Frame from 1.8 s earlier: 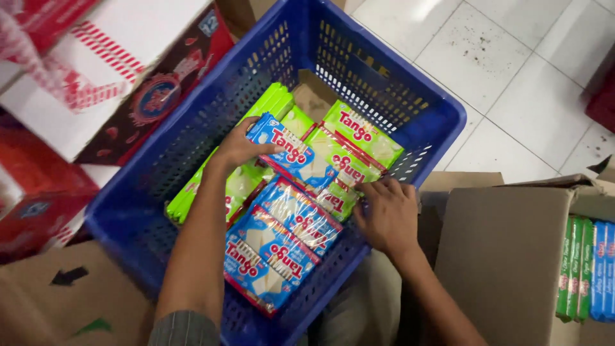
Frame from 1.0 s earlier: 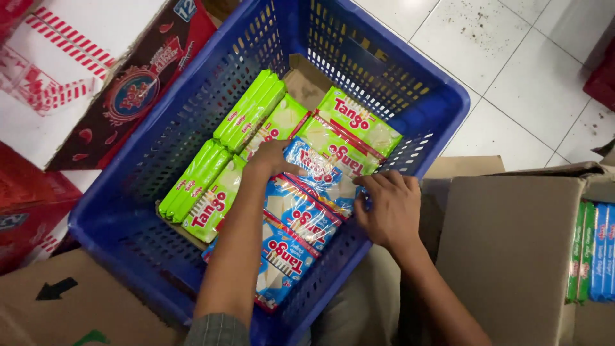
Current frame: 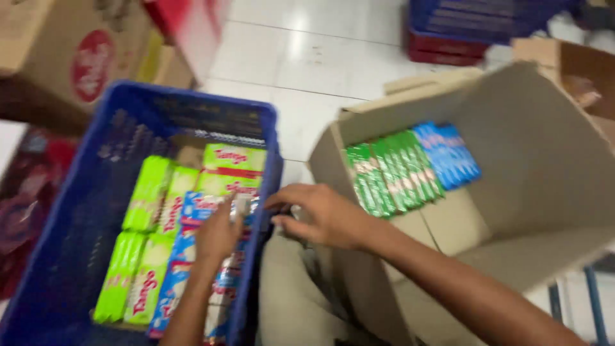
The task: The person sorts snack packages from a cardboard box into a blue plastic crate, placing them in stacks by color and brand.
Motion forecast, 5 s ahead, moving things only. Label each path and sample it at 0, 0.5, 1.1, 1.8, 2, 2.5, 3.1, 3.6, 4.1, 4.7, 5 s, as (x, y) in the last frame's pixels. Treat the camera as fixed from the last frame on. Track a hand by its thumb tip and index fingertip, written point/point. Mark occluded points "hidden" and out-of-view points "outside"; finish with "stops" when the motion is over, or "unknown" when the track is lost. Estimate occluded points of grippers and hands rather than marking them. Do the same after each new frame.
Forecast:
blue Tango wafer pack stack: (438, 157) (438, 157) (438, 153) (444, 150) (451, 153) (494, 156) (286, 190) (142, 186) (155, 164) (189, 176) (207, 179)
left hand: (241, 217)/(235, 195) (451, 147)/(461, 124) (419, 161)/(418, 153) (418, 160)/(418, 153) (419, 163)/(419, 155) (420, 182)/(431, 167) (240, 174)/(238, 163) (125, 174)/(71, 191) (146, 154)/(115, 159) (181, 177)/(154, 169) (201, 182)/(182, 169)
right hand: (275, 221)/(265, 207) (497, 147)/(490, 151) (455, 145)/(457, 163) (456, 151)/(465, 165) (465, 143)/(469, 159) (517, 154)/(521, 149) (319, 238)/(313, 204) (232, 188)/(224, 172) (225, 191)/(227, 185) stops

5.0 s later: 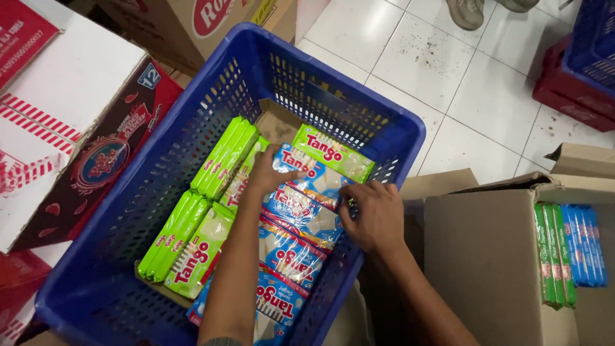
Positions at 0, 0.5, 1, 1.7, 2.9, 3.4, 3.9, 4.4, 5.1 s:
blue Tango wafer pack stack: (596, 245) (596, 245) (596, 245) (596, 245) (601, 244) outside outside outside (387, 320)
left hand: (304, 178)/(282, 150) (317, 181)/(294, 158) (327, 203)/(303, 164) outside (590, 301)/(595, 280) (591, 299)/(599, 277) outside outside (365, 282)/(343, 247)
right hand: (343, 206)/(341, 198) (346, 205)/(342, 198) (357, 245)/(351, 221) outside outside/(600, 260) outside outside outside outside

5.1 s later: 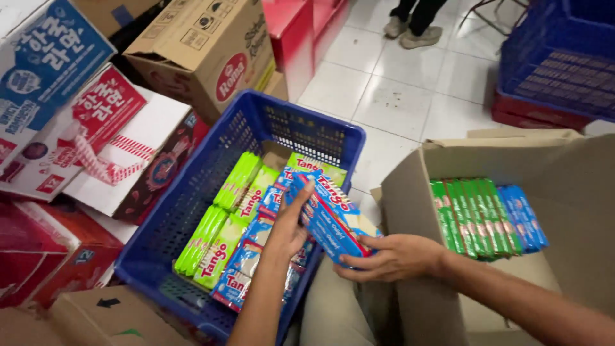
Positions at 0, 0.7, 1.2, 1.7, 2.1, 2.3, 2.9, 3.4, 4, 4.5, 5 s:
blue Tango wafer pack stack: (333, 217) (253, 146) (273, 135) (299, 144) (314, 152) (316, 153) (321, 159) stops
left hand: (312, 185)/(304, 179) (246, 146)/(215, 152) (262, 133)/(237, 134) (292, 147)/(280, 138) (304, 157)/(293, 139) (311, 160)/(302, 145) (307, 148)/(296, 143) (318, 176)/(308, 161) (535, 171)/(551, 155) (526, 220)/(544, 207) (504, 238)/(518, 223)
right hand: (365, 263)/(342, 268) (322, 200)/(332, 190) (312, 190)/(319, 187) (312, 186)/(321, 184) (313, 184)/(323, 183) (313, 185)/(323, 184) (313, 185)/(325, 185) (324, 221)/(326, 223) outside (561, 268)/(545, 279) (553, 217)/(542, 225)

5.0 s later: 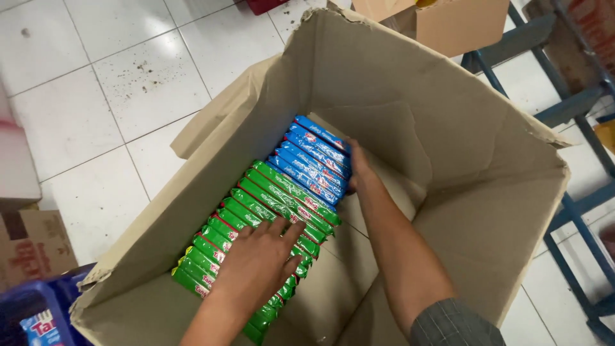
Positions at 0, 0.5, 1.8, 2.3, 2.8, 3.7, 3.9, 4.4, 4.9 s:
blue Tango wafer pack stack: (320, 142) (328, 144) (335, 149) (361, 185) outside outside outside (5, 345) outside
left hand: (298, 261)/(300, 224) (292, 259)/(292, 222) (285, 264)/(284, 231) outside outside outside outside outside outside
right hand: (341, 137)/(338, 157) (341, 145)/(365, 148) (350, 178)/(366, 147) (377, 204)/(397, 144) outside outside outside outside outside

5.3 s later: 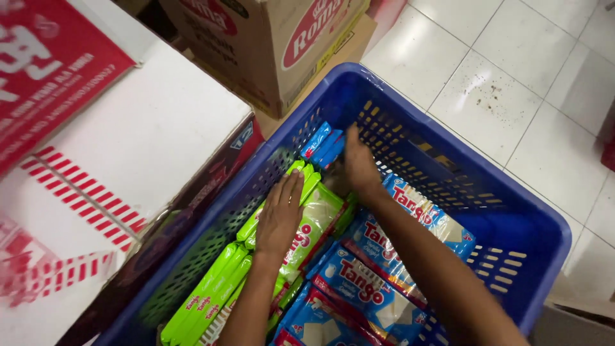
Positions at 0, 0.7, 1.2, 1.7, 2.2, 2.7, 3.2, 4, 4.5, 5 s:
left hand: (300, 208)/(301, 176) (316, 190)/(336, 152) (312, 190)/(337, 156) (400, 244)/(394, 194) outside outside outside outside outside outside
right hand: (335, 166)/(346, 135) (328, 169)/(330, 165) (321, 163)/(318, 164) (472, 207)/(472, 153) outside outside outside outside outside unknown

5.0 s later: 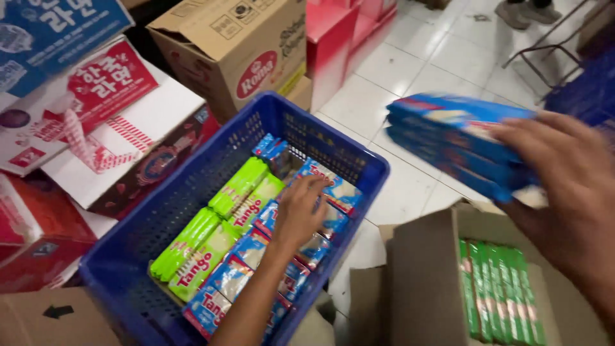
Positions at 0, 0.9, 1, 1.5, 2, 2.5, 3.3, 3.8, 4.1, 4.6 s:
blue Tango wafer pack stack: (463, 144) (286, 145) (284, 149) (283, 159) stops
dark green Tango wafer pack stack: (519, 293) (519, 293) (519, 293) (519, 293) (519, 293) (519, 293) (519, 293) (529, 285) (527, 291) (573, 334)
left hand: (324, 197)/(330, 184) (252, 194)/(254, 185) (253, 195)/(255, 187) (257, 202)/(259, 194) (281, 220)/(283, 210) (428, 242)/(453, 213) (512, 295)/(513, 283) (521, 294)/(526, 287) (517, 294)/(528, 288) (510, 291)/(517, 286)
right hand: (495, 180)/(499, 130) (296, 148)/(274, 140) (295, 149)/(274, 141) (294, 163)/(282, 157) (322, 172)/(327, 174) (584, 287)/(546, 241) (555, 320)/(558, 317) (534, 284)/(548, 285) (526, 293)/(551, 289) (566, 321)/(580, 333)

